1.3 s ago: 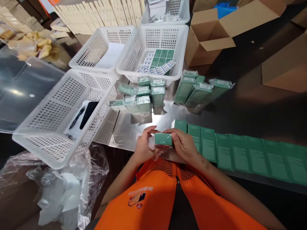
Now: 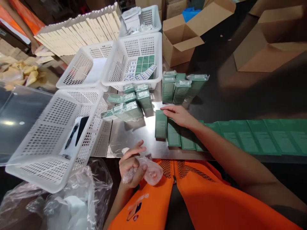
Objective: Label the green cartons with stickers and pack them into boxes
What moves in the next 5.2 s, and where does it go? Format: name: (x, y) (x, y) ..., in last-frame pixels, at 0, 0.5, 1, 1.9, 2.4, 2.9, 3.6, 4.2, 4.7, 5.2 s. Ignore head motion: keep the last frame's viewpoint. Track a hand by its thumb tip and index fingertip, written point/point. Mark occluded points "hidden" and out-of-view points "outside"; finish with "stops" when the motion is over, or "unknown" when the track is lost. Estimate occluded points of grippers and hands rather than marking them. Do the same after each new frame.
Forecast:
green carton: (161, 124) (161, 132) (166, 135) hidden hidden hidden (174, 126) stops
green carton: (134, 111) (134, 111) (134, 111) (134, 111) (138, 121) (150, 139) (160, 139) (163, 140) (160, 135) (160, 133)
row of green cartons: (240, 136) (250, 136) (275, 139) (245, 146) stops
wad of clear plastic wrappers: (141, 170) (145, 149) (150, 150) (131, 154) (142, 157) (140, 156) (134, 149) (147, 151) (150, 152) (133, 167)
left hand: (144, 161)/(138, 169) (163, 146)/(153, 129) (165, 149)/(159, 134) (139, 143)/(134, 157) (137, 143)/(141, 141) (144, 144)/(145, 145) (155, 148)/(153, 148) (158, 149)/(157, 148) (155, 149)/(154, 149) (132, 165)/(124, 172)
right hand: (162, 111)/(158, 111) (164, 125)/(162, 117) (170, 130)/(168, 118) (145, 115)/(137, 106) (147, 123)/(141, 107) (157, 144)/(148, 132) (165, 143)/(170, 145) (165, 146)/(174, 142) (163, 138)/(159, 121) (159, 123)/(159, 119)

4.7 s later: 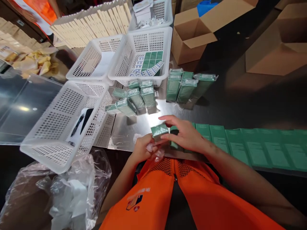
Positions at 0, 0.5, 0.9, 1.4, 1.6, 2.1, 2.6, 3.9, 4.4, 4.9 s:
green carton: (160, 132) (160, 130) (162, 126) stops
wad of clear plastic wrappers: (149, 148) (131, 160) (123, 144) (140, 147) (141, 139) (148, 134) (153, 139) (166, 120) (170, 126) (45, 197)
left hand: (154, 146)/(153, 146) (130, 158)/(123, 163) (133, 151)/(129, 149) unknown
right hand: (162, 135)/(160, 119) (161, 121)/(161, 117) (151, 139)/(153, 132) (147, 134)/(149, 134) (144, 147)/(148, 147) (151, 141)/(157, 152) (159, 144)/(165, 152) (169, 121)/(180, 134) (178, 122)/(188, 136) (156, 159)/(151, 151)

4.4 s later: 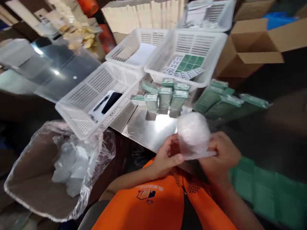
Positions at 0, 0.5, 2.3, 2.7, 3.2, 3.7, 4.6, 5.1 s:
green carton: (192, 141) (192, 141) (192, 141) (185, 143) (154, 131) (158, 133) stops
green carton: (191, 133) (191, 133) (191, 133) (196, 143) (149, 127) (146, 129) stops
green carton: (248, 109) (248, 109) (248, 109) (248, 109) (248, 109) (247, 107) (250, 148) (256, 136)
row of green cartons: (273, 195) (273, 195) (273, 195) outside (263, 174) (293, 184) stops
wad of clear plastic wrappers: (193, 135) (61, 160) hidden hidden hidden hidden hidden hidden
wad of clear plastic wrappers: hidden hidden hidden hidden hidden hidden (236, 172) (209, 178)
left hand: (180, 154)/(180, 138) (67, 155)/(80, 151) unknown
right hand: (203, 134)/(213, 152) (168, 162)/(167, 153) (277, 178)/(288, 164) outside outside (263, 103)/(255, 95) (265, 178)/(267, 145) (256, 131)/(263, 120)

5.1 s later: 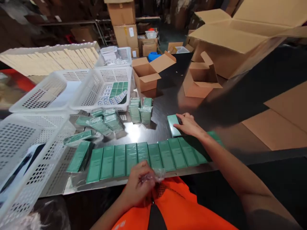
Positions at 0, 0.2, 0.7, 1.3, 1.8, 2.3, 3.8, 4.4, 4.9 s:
green carton: (146, 115) (146, 115) (145, 134) (148, 151) (151, 162) (157, 164) (150, 147) (160, 115) (166, 128)
wad of clear plastic wrappers: (153, 177) (141, 176) (125, 159) (129, 157) hidden hidden (139, 156) (148, 160) (128, 177)
left hand: (156, 177)/(155, 181) (149, 173)/(142, 185) (117, 144)/(126, 137) (131, 146)/(133, 149) (148, 167)/(143, 168) (145, 172)/(149, 180) (147, 156)/(145, 149) (147, 157)/(148, 153) (129, 169)/(126, 180)
right hand: (174, 122)/(174, 113) (155, 116)/(157, 103) (148, 130)/(150, 123) (144, 162)/(148, 139) (157, 172)/(153, 174) (163, 185)/(163, 182) (160, 151)/(159, 151) (163, 111)/(161, 102) (166, 120)/(165, 117)

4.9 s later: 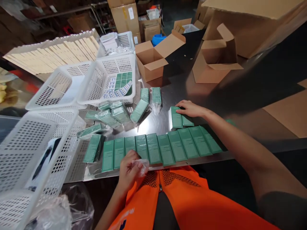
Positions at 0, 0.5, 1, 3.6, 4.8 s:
green carton: (139, 111) (139, 111) (137, 113) hidden (168, 160)
wad of clear plastic wrappers: (141, 167) (148, 171) (164, 163) (149, 155) (144, 168)
left hand: (141, 160)/(139, 170) (159, 174)/(145, 168) (169, 168)/(162, 158) (155, 155)/(154, 148) (157, 168)/(158, 171)
right hand: (176, 110)/(173, 108) (173, 112)/(170, 108) (145, 115)/(133, 105) unknown

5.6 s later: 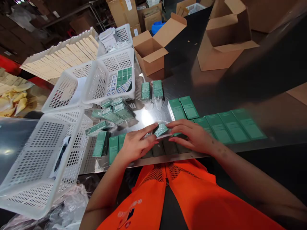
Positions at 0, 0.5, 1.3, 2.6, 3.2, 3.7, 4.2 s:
green carton: (161, 130) (159, 127) (142, 104) hidden (156, 112) stops
green carton: (158, 90) (158, 90) (158, 90) (158, 90) (156, 88) (148, 123) (158, 138)
wad of clear plastic wrappers: (146, 149) (148, 143) (149, 142) (146, 180) (133, 173) (141, 139) hidden
left hand: (156, 141)/(154, 138) (155, 138)/(154, 130) (157, 139)/(147, 126) (148, 169)/(140, 180) (138, 169)/(147, 170) (150, 138)/(138, 120) (155, 144)/(154, 139)
right hand: (171, 138)/(170, 136) (163, 133)/(163, 118) (162, 105)/(167, 102) unknown

